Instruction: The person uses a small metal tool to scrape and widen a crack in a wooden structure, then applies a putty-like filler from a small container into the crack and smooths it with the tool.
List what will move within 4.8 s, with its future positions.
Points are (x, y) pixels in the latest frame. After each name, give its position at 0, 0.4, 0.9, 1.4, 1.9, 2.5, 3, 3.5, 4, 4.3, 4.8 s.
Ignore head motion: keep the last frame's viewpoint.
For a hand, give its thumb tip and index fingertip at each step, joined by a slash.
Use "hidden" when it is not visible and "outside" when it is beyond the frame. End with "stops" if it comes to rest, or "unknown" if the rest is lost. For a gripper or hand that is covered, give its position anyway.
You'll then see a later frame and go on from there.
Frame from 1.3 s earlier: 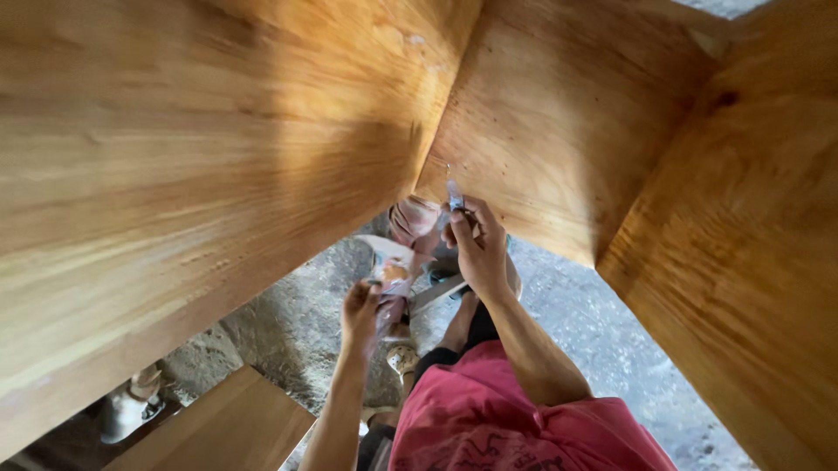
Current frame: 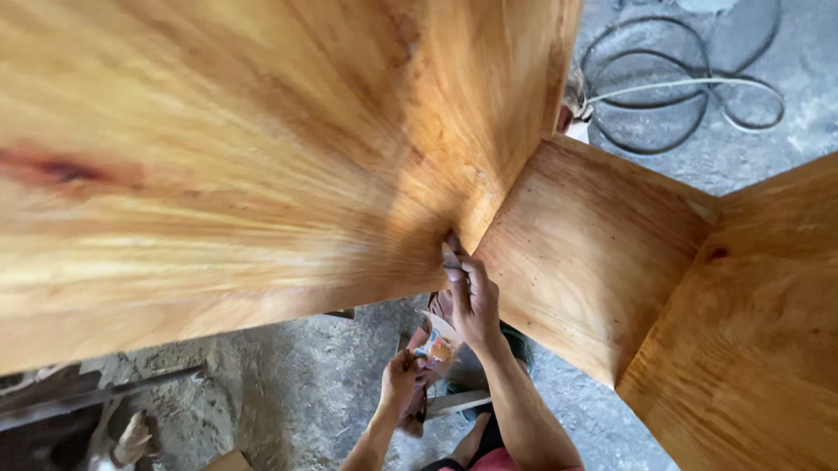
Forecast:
small metal putty knife: (452, 258) (456, 267) (528, 268) (476, 248) (454, 196) (441, 229) (429, 225) (429, 211) (426, 216) (421, 223) (420, 221)
flat scraper palette with orange filler: (437, 341) (439, 357) (420, 364) (403, 373) (388, 370) (362, 401) (358, 405) (369, 401) (363, 405) (357, 404) (353, 403)
left hand: (422, 360)/(426, 357) (426, 373)/(424, 375) (410, 384)/(412, 383) (396, 390)/(396, 390) (383, 390)/(380, 386) (361, 412)/(351, 404) (356, 423)/(347, 419) (366, 419)/(363, 418) (361, 424)/(358, 423) (354, 423)/(352, 423) (349, 419)/(345, 417)
right hand: (453, 265)/(451, 256) (452, 281)/(452, 272) (523, 273)/(524, 264) (474, 256)/(471, 249) (452, 203)/(449, 202) (446, 246)/(445, 223) (430, 235)/(429, 219) (430, 235)/(432, 215) (428, 234)/(428, 217) (424, 242)/(423, 225) (424, 239)/(424, 219)

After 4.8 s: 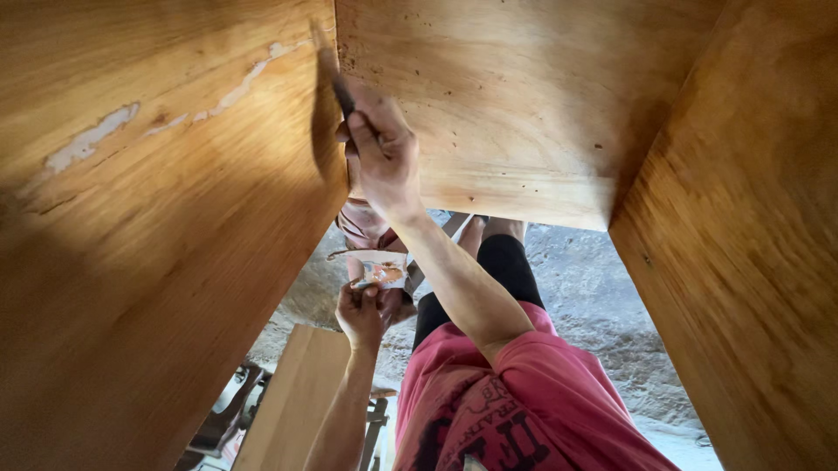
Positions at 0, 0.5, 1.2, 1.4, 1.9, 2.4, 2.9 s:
small metal putty knife: (337, 82) (346, 82) (335, 114) (344, 105) (327, 100) (317, 76) (312, 103)
flat scraper palette with orange filler: (376, 270) (382, 271) (382, 280) (384, 283) (379, 282) (382, 286) (386, 291)
left hand: (371, 285)/(368, 284) (378, 287)/(373, 283) (376, 295)/(374, 293) (378, 296)/(375, 294) (374, 298)/(370, 295) (377, 304)/(372, 301) (380, 309)/(374, 302)
right hand: (351, 114)/(343, 76) (361, 106)/(356, 71) (350, 136)/(344, 97) (361, 137)/(355, 97) (339, 136)/(334, 103) (324, 129)/(318, 85) (323, 140)/(314, 96)

